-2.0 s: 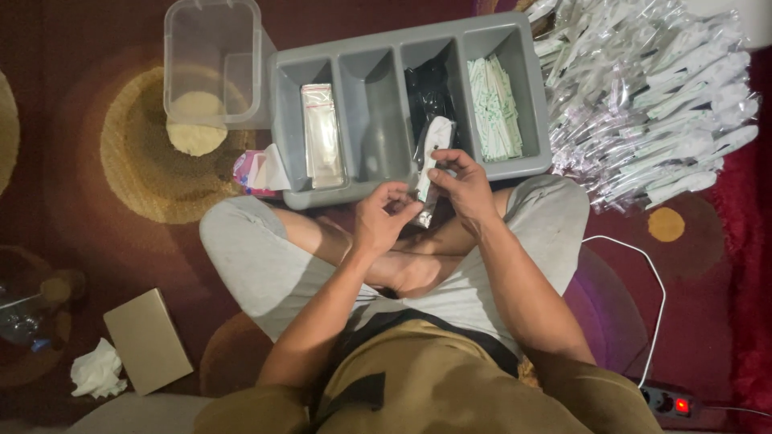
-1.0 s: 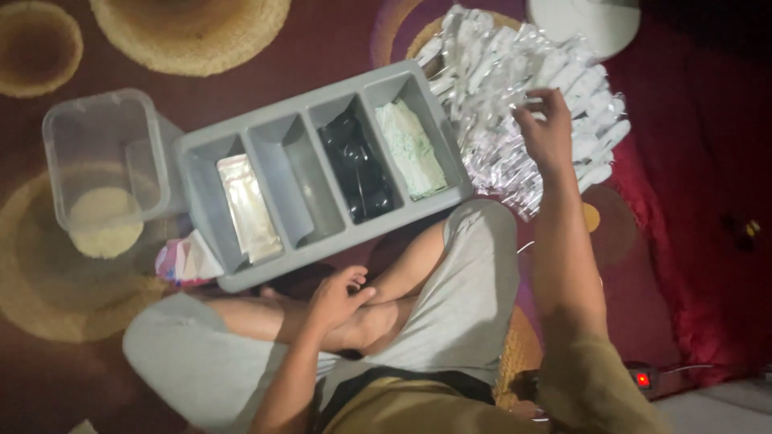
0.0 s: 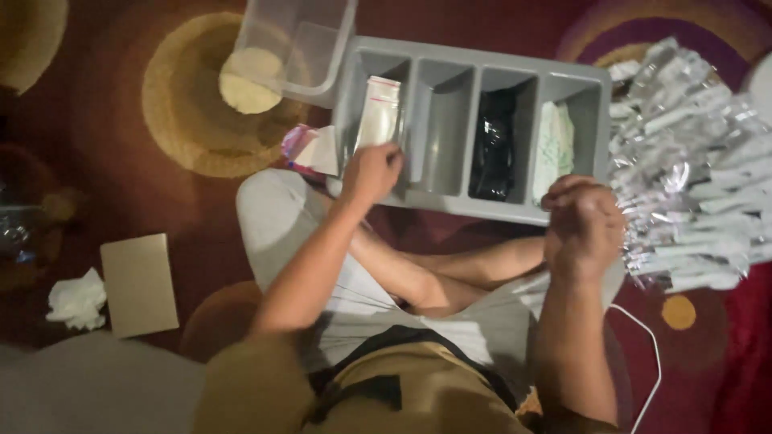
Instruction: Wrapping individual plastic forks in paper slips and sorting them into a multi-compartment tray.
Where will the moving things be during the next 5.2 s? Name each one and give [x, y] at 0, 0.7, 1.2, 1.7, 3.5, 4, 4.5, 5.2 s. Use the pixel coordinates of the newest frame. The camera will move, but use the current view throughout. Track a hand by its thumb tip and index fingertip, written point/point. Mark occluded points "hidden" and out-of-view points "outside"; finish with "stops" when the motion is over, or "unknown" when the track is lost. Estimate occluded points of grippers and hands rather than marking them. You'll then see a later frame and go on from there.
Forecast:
clear plastic sleeve: hidden hidden [376, 122] [458, 202] [426, 197] [440, 192] [438, 196] [386, 149]
left hand: [397, 163]/[396, 158] [373, 128]/[375, 138] [375, 117]/[378, 102] [449, 208]/[466, 192] [423, 186]/[418, 179] [428, 192]/[424, 187] [427, 190]/[424, 185] [387, 135]/[375, 119]
right hand: [586, 207]/[568, 208] [471, 186]/[464, 191] [467, 190]/[464, 197] [482, 209]/[470, 176] [507, 232]/[494, 226] unknown

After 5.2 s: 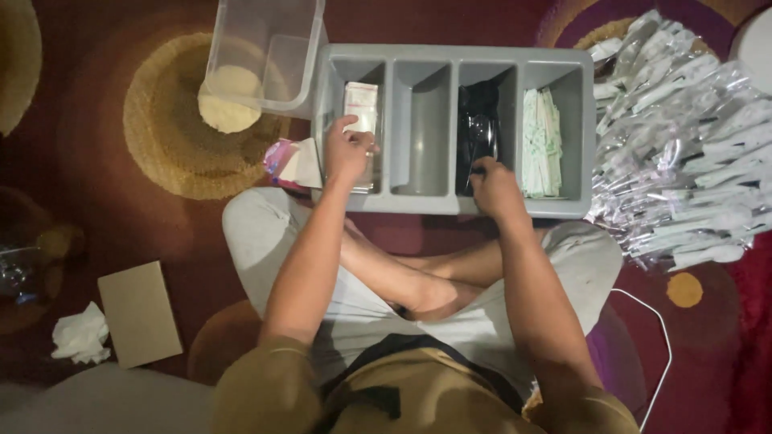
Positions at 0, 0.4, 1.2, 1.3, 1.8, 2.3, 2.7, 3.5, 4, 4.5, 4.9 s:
clear plastic sleeve: [364, 151] [350, 132] [350, 132] [350, 132] hidden hidden hidden hidden hidden hidden hidden
white paper napkin: [303, 163] [303, 163] [295, 132] [296, 125] [413, 174] [412, 159] [413, 162] [458, 184] [447, 183] [466, 193] [457, 190]
black plastic spork: hidden hidden hidden hidden [485, 156] [437, 182] [426, 189] [455, 194] [446, 199] [448, 220] [452, 221]
left hand: [366, 136]/[353, 120] [359, 146]/[342, 134] [295, 149]/[295, 141] [288, 136]/[292, 128] [390, 136]/[397, 137] [391, 140]/[395, 145] [415, 177]/[415, 140] [461, 177]/[472, 130] [446, 142]/[454, 129] [479, 194]/[473, 190] [473, 227]/[461, 207]
right hand: [476, 177]/[476, 166] [461, 176]/[466, 163] [462, 174]/[465, 163] [462, 174]/[465, 164] [480, 173]/[490, 155] [446, 205]/[448, 201] [435, 211]/[440, 200] [452, 211]/[455, 212] [440, 220]/[445, 209] [440, 218]/[445, 206] [448, 215]/[449, 202]

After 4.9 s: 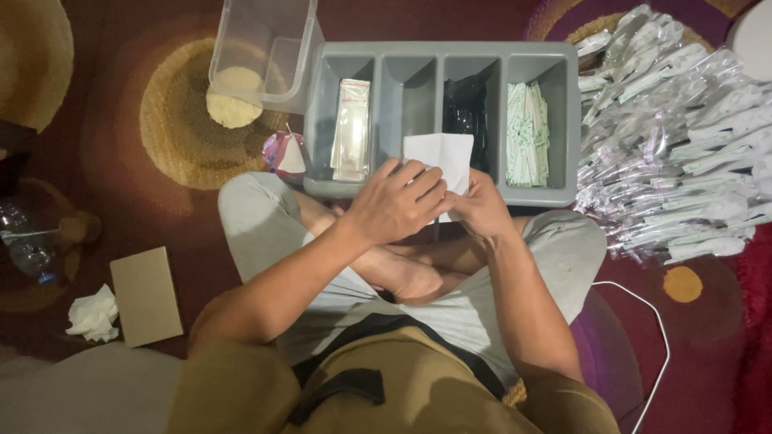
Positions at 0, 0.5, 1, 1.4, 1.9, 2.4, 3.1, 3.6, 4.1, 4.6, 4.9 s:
white paper napkin: [442, 169] [439, 164] [436, 169] [426, 179] [431, 179] [428, 182] [424, 181] [438, 167] [449, 158] [453, 157] [456, 156]
black plastic spork: [437, 199] [434, 198] [433, 198] [429, 198] [428, 198] [429, 198] [430, 196] [439, 185] [446, 175] [446, 171] [448, 167]
left hand: [451, 199]/[442, 182] [445, 200]/[442, 172] [431, 197]/[436, 183] [415, 158]/[409, 149] [416, 163]/[427, 157] [422, 165]/[425, 152] [422, 150]/[422, 143] [423, 177]/[418, 173] [434, 190]/[439, 182] [442, 197]/[441, 188] [442, 199]/[442, 184]
right hand: [436, 197]/[438, 185] [447, 178]/[442, 173] [442, 178]/[439, 180] [432, 186]/[429, 186] [429, 181]/[427, 163] [430, 182]/[434, 145] [432, 182]/[424, 162] [443, 172]/[441, 147] [445, 170]/[445, 143] [439, 174]/[455, 137] [443, 167]/[464, 136]

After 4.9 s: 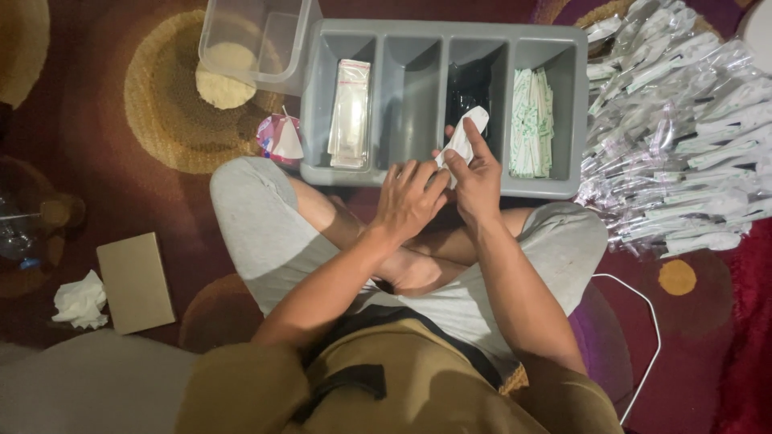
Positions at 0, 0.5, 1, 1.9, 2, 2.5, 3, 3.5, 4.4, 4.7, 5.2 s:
white paper napkin: [461, 142] [460, 137] [465, 135] [462, 135] [463, 134] [475, 135] [546, 125] [695, 143] [634, 121] [568, 117] [508, 128]
black plastic spork: [452, 154] [452, 147] [456, 145] [453, 146] [453, 145] [465, 147] [532, 135] [672, 148] [616, 131] [553, 131] [497, 143]
green-and-white paper toothpick packet: hidden hidden hidden hidden hidden hidden hidden hidden [574, 138] [527, 151] [483, 168]
left hand: [445, 188]/[446, 172] [435, 159]/[433, 166] [434, 158]/[431, 157] [437, 168]/[440, 163] [436, 168]/[440, 164] [445, 179]/[445, 165] [507, 157]/[511, 152] [537, 134]/[531, 139] [589, 123]/[594, 103] [544, 141]/[545, 126] [492, 155]/[490, 142]
right hand: [447, 153]/[470, 121] [459, 150]/[471, 122] [450, 152]/[479, 119] [449, 155]/[472, 121] [448, 155]/[472, 121] [450, 156]/[485, 119] [514, 148]/[563, 113] [671, 149]/[726, 130] [593, 141]/[652, 108] [531, 153]/[577, 105] [486, 169]/[512, 122]

